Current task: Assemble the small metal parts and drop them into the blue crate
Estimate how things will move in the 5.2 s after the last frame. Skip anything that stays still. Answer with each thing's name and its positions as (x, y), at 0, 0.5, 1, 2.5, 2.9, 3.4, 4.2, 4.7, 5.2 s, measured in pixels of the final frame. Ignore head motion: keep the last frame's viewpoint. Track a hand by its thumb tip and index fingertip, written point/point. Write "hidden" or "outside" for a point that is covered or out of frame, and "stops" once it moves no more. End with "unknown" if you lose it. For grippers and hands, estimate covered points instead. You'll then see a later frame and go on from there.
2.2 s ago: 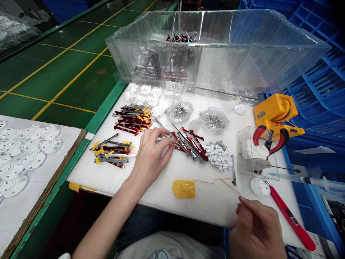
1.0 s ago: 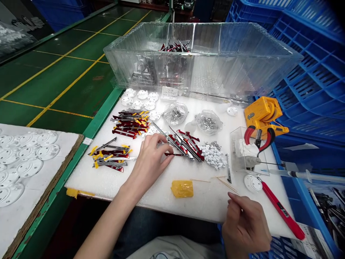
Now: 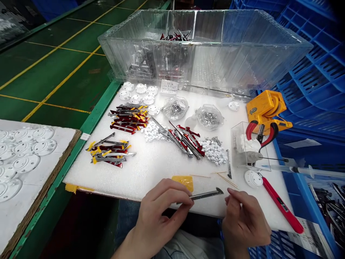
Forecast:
red and silver metal strip: (202, 195) (204, 196) (201, 202) (195, 208) (194, 204) (195, 210) (195, 212) (194, 211) (187, 206)
left hand: (187, 197)/(193, 209) (187, 195)/(194, 208) (193, 204)/(191, 199) (193, 203)/(194, 208) (193, 201)/(195, 204) (194, 204)/(194, 208) (197, 207)/(197, 210) (201, 210)/(196, 214) (204, 210)/(188, 210)
right hand: (229, 194)/(226, 191) (218, 201)/(208, 189) (204, 200)/(195, 201) (201, 208)/(198, 205) (195, 203)/(195, 203) (198, 209)/(200, 207) (196, 210)/(197, 211) (198, 210)/(198, 211) (184, 212)/(183, 209)

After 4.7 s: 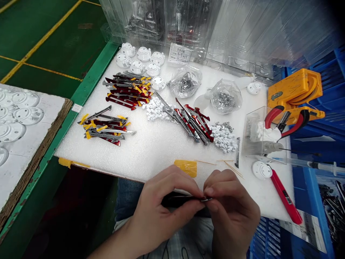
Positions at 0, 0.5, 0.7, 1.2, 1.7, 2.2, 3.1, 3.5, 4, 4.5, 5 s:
red and silver metal strip: (201, 199) (193, 193) (191, 192) (200, 198) (200, 199) (199, 200) (182, 199) (183, 193) stops
wooden toothpick: (206, 163) (206, 163) (206, 163) (206, 163) (206, 163) (206, 163) (206, 163) (206, 163) (203, 162) (203, 165) (253, 171)
left hand: (210, 199)/(204, 203) (220, 202)/(195, 198) (210, 200)/(196, 196) (211, 202)/(199, 204) (201, 198)/(194, 209) (210, 201)/(197, 207) (184, 195)/(182, 204) (182, 191)/(179, 198) (185, 191)/(180, 196) (183, 191)/(180, 198) (181, 190)/(180, 198)
right hand: (204, 198)/(205, 198) (187, 197)/(187, 195) (196, 192)/(195, 191) (199, 196)/(202, 195) (199, 196)/(200, 194) (200, 198)/(201, 197) (210, 163)/(206, 161) (232, 165)/(231, 167) (206, 162)/(202, 165) (203, 164)/(199, 166) (244, 166)/(245, 167)

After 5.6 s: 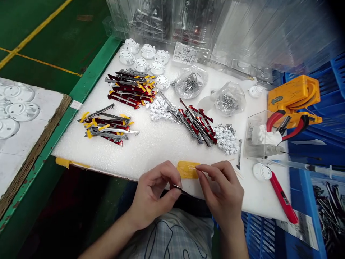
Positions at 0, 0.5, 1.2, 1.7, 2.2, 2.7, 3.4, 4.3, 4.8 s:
red and silver metal strip: (181, 189) (187, 190) (191, 184) stops
wooden toothpick: (195, 168) (194, 169) (198, 182) (195, 181) (195, 180) (195, 181) (208, 169) stops
thin metal needle tool: (287, 153) (287, 153) (287, 153) (287, 153) (287, 153) (287, 153) (287, 153) (290, 153) (265, 187)
left hand: (185, 188)/(178, 194) (187, 186)/(183, 191) (192, 183)/(189, 187) (193, 182)/(188, 186) (192, 182)/(189, 186) (193, 181)/(188, 186) (185, 179)/(189, 184) (188, 180)/(189, 185) (188, 180)/(188, 185)
right hand: (200, 169)/(196, 169) (203, 169)/(198, 169) (205, 178)/(202, 181) (202, 178)/(198, 181) (203, 178)/(197, 180) (204, 178)/(200, 182) (300, 169)/(313, 172) (295, 148)/(297, 154) (322, 192)/(298, 187)

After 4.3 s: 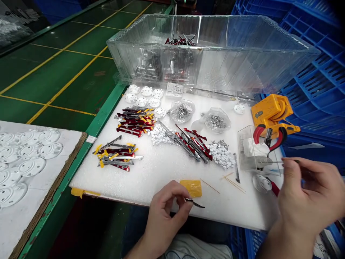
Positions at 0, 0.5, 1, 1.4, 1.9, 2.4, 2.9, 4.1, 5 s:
red and silver metal strip: (195, 204) (195, 203) (194, 203) (195, 203) (195, 203) (194, 202) (196, 202) (200, 212) (217, 207)
thin metal needle tool: (280, 162) (261, 199) (226, 197) (225, 197) (225, 197) (261, 188) (300, 166) (270, 167) (270, 167)
left hand: (190, 199)/(191, 203) (191, 199)/(191, 204) (190, 200)/(191, 204) (191, 199)/(191, 204) (191, 200)/(191, 205) (189, 198)/(191, 204) (189, 197)/(191, 203) (199, 207)/(197, 214) (208, 222)/(206, 223)
right hand: (279, 158)/(285, 163) (300, 197)/(286, 195) (253, 192)/(243, 194) (251, 191)/(242, 193) (253, 193)/(244, 195) (302, 188)/(294, 192) (303, 165)/(292, 155) (205, 210)/(202, 210) (217, 207)/(209, 209)

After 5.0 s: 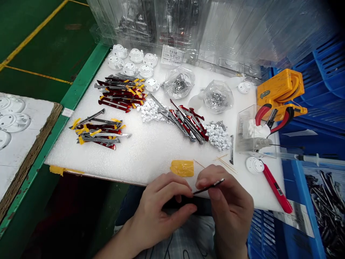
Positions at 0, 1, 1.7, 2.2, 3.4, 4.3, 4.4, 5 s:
red and silver metal strip: (209, 187) (196, 193) (194, 198) (192, 200) (197, 196) (196, 199) (196, 199) (202, 201)
left hand: (196, 201)/(195, 202) (197, 189)/(198, 194) (196, 193)/(199, 201) (199, 199)/(197, 204) (203, 194)/(193, 198) (208, 195)/(197, 206) (208, 196)/(197, 204) (209, 198)/(197, 204)
right hand: (208, 187)/(200, 189) (196, 195)/(184, 187) (195, 198)/(185, 189) (196, 199)/(180, 192) (198, 190)/(191, 197) (199, 191)/(193, 196) (199, 192)/(192, 196) (198, 194)/(194, 195)

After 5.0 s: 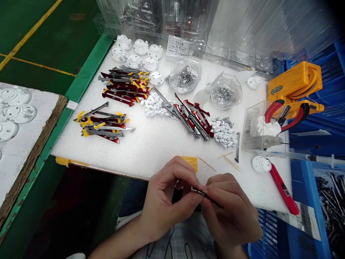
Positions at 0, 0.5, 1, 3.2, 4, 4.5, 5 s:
red and silver metal strip: (207, 197) (207, 197) (210, 189) hidden hidden hidden hidden
red and silver metal strip: (164, 99) (164, 99) (164, 99) (164, 99) (168, 89) (201, 178) (200, 186)
left hand: (215, 195)/(202, 200) (212, 193)/(197, 196) (191, 179)/(185, 187) (165, 156)/(175, 159) (160, 85)/(163, 94) (197, 175)/(203, 180) (205, 184)/(204, 185)
right hand: (202, 190)/(198, 191) (200, 189)/(195, 190) (216, 194)/(218, 194) (263, 181)/(261, 179) (241, 173)/(238, 171) (211, 187)/(211, 181) (203, 186)/(201, 188)

